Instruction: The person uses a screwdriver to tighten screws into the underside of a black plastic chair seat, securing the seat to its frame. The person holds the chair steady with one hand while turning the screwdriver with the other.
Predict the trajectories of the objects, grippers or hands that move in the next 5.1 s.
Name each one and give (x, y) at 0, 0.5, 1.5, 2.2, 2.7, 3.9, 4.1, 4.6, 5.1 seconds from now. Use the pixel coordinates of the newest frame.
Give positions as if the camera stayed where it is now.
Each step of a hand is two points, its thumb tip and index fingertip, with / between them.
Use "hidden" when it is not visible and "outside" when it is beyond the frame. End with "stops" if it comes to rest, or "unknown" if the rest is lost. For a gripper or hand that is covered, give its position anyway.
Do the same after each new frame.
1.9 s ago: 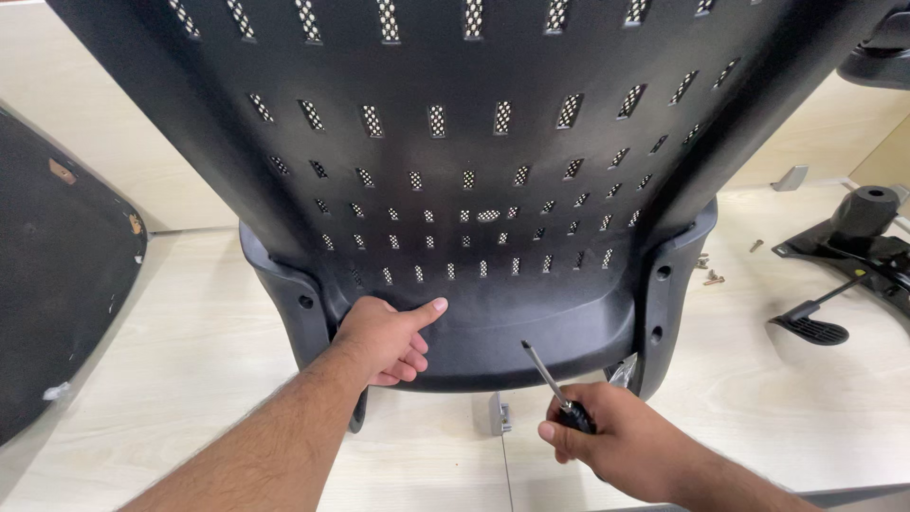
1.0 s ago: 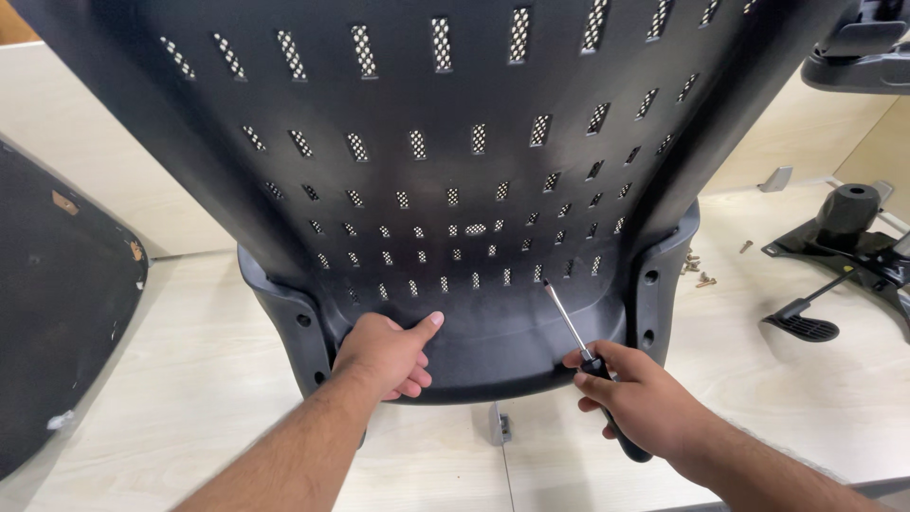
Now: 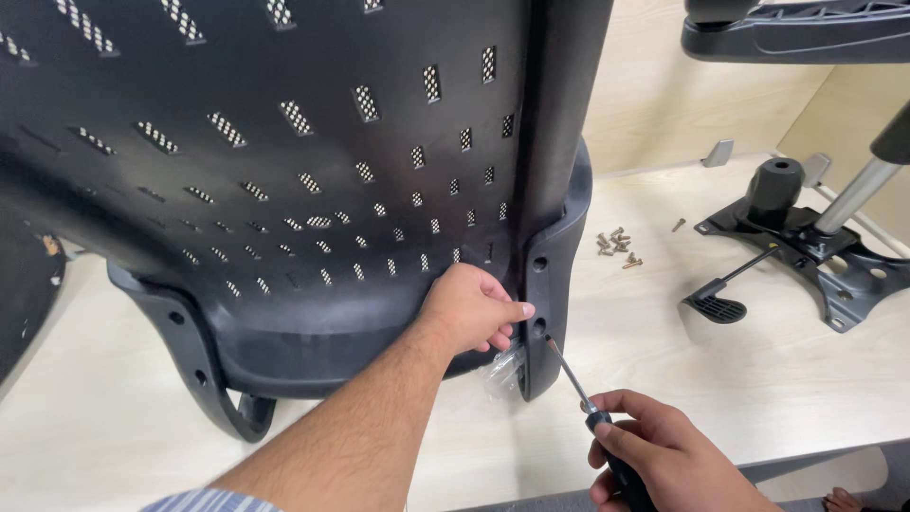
black-handled screwdriver: (599, 421) (584, 411) (570, 393) (578, 389) (575, 394) (587, 388) (594, 389) (592, 384) (585, 392)
right hand: (600, 426)/(589, 420) (586, 410)/(568, 407) (573, 374)/(554, 379) (580, 369)/(550, 353) (574, 411)/(567, 394) (579, 401)/(578, 388) (594, 381)/(581, 408) (571, 393)/(590, 426) (572, 369)/(565, 404)

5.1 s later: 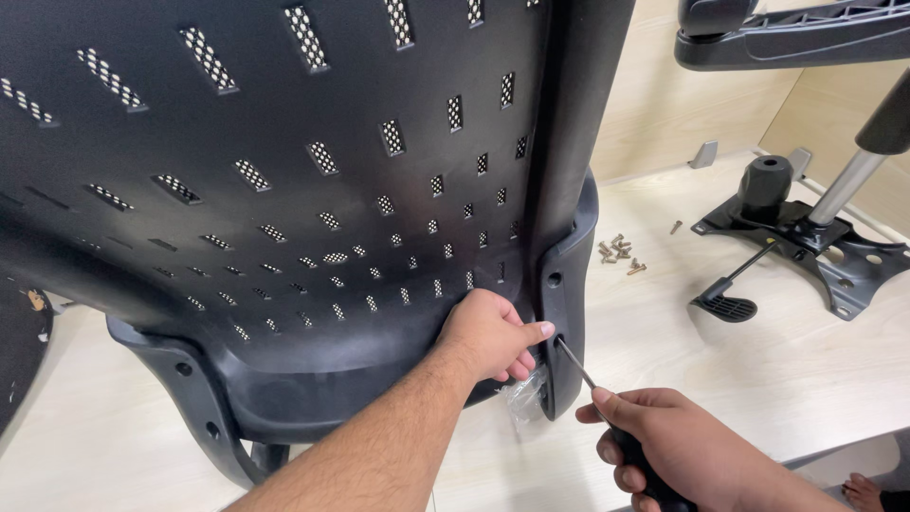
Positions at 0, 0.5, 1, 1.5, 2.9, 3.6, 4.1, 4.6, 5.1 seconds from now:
right hand: (595, 390)/(590, 426) (624, 409)/(613, 436) (607, 407)/(600, 436) (603, 422)/(619, 427) (605, 412)/(607, 432) (613, 396)/(583, 424) (601, 411)/(589, 437) (624, 410)/(593, 422) (596, 406)/(608, 432)

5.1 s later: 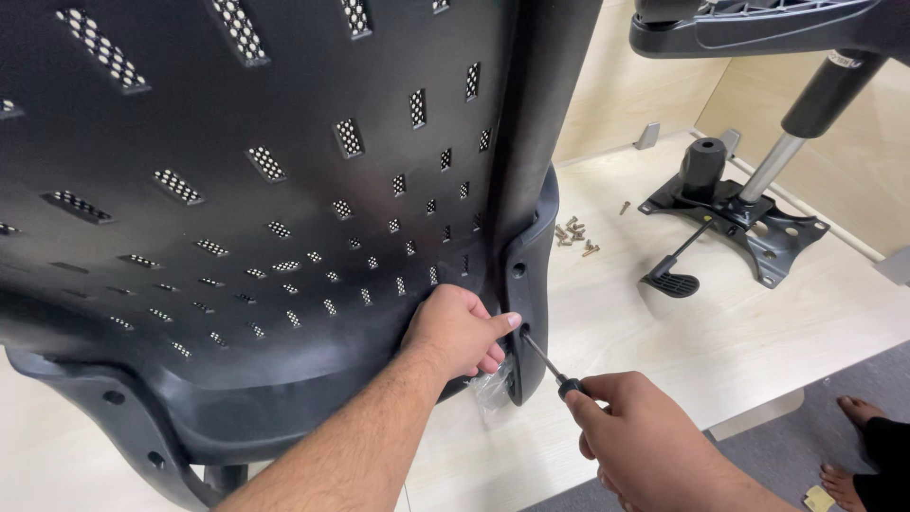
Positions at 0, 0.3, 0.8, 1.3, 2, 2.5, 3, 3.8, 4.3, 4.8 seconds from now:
black-handled screwdriver: (572, 390) (580, 388) (585, 374) (579, 375) (587, 373) (591, 369) (589, 375) (582, 374) (592, 370) (585, 378)
right hand: (563, 396)/(574, 420) (579, 403)/(589, 417) (578, 364)/(564, 398) (579, 397)/(567, 398) (594, 389)/(589, 398) (624, 360)/(596, 372) (582, 400)/(589, 382) (592, 377)/(585, 400) (627, 364)/(614, 394) (587, 389)/(581, 386)

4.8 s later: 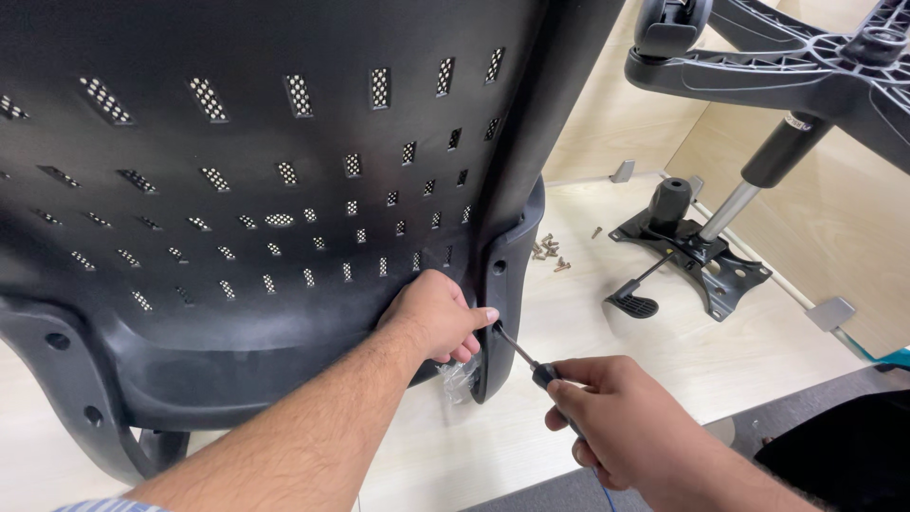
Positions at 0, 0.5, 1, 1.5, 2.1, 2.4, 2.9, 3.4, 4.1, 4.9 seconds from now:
black-handled screwdriver: (546, 377) (553, 367) (553, 366) (546, 377) (535, 409) (545, 426) (539, 409) (561, 427) (535, 422) (524, 414)
left hand: (492, 314)/(469, 332) (491, 313)/(467, 331) (492, 314)/(467, 332) (484, 307)/(469, 330) (483, 305)/(468, 331) (479, 306)/(466, 331) (474, 307)/(455, 336) (473, 316)/(452, 343) (473, 332)/(453, 352) (470, 331)/(451, 351)
right hand: (547, 385)/(541, 385) (551, 385)/(553, 369) (562, 372)/(546, 374) (568, 375)/(542, 381) (528, 450)/(527, 417) (531, 451)/(534, 464) (542, 446)/(541, 438) (574, 467)/(552, 410) (562, 433)/(532, 446) (542, 416)/(512, 436)

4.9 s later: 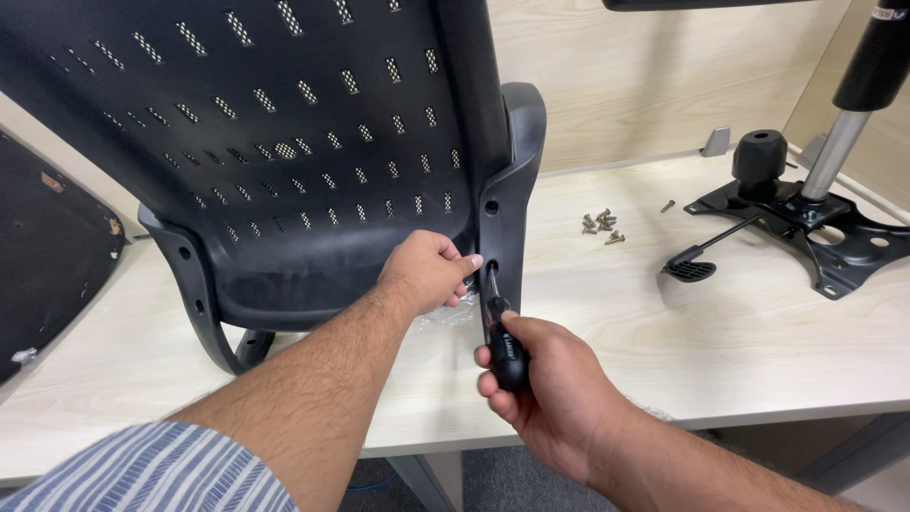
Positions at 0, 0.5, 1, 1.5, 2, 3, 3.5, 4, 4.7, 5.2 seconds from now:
black-handled screwdriver: (499, 317) (501, 312) (508, 324) (514, 326) (508, 308) (516, 312) (512, 308) (505, 310) (512, 309) (519, 306)
left hand: (478, 261)/(462, 279) (477, 263)/(460, 281) (481, 280)/(462, 282) (489, 273)/(458, 283) (494, 258)/(463, 270) stops
right hand: (515, 319)/(488, 337) (497, 321)/(499, 343) (509, 319)/(489, 336) (528, 330)/(492, 338) (512, 303)/(502, 335) (504, 315)/(511, 347) (520, 301)/(508, 320) (500, 302)/(494, 327) (520, 300)/(502, 312) (538, 301)/(519, 306)

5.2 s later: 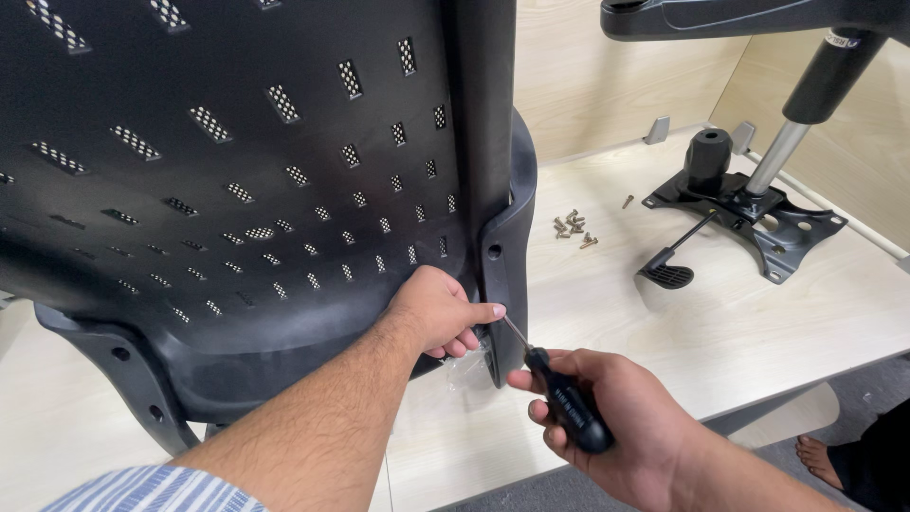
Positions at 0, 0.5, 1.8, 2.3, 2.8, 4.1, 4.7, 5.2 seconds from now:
right hand: (563, 362)/(538, 364) (541, 369)/(526, 397) (559, 370)/(524, 385) (560, 372)/(525, 384) (546, 364)/(524, 385) (552, 370)/(520, 377) (549, 366)/(536, 388) (553, 367)/(517, 386)

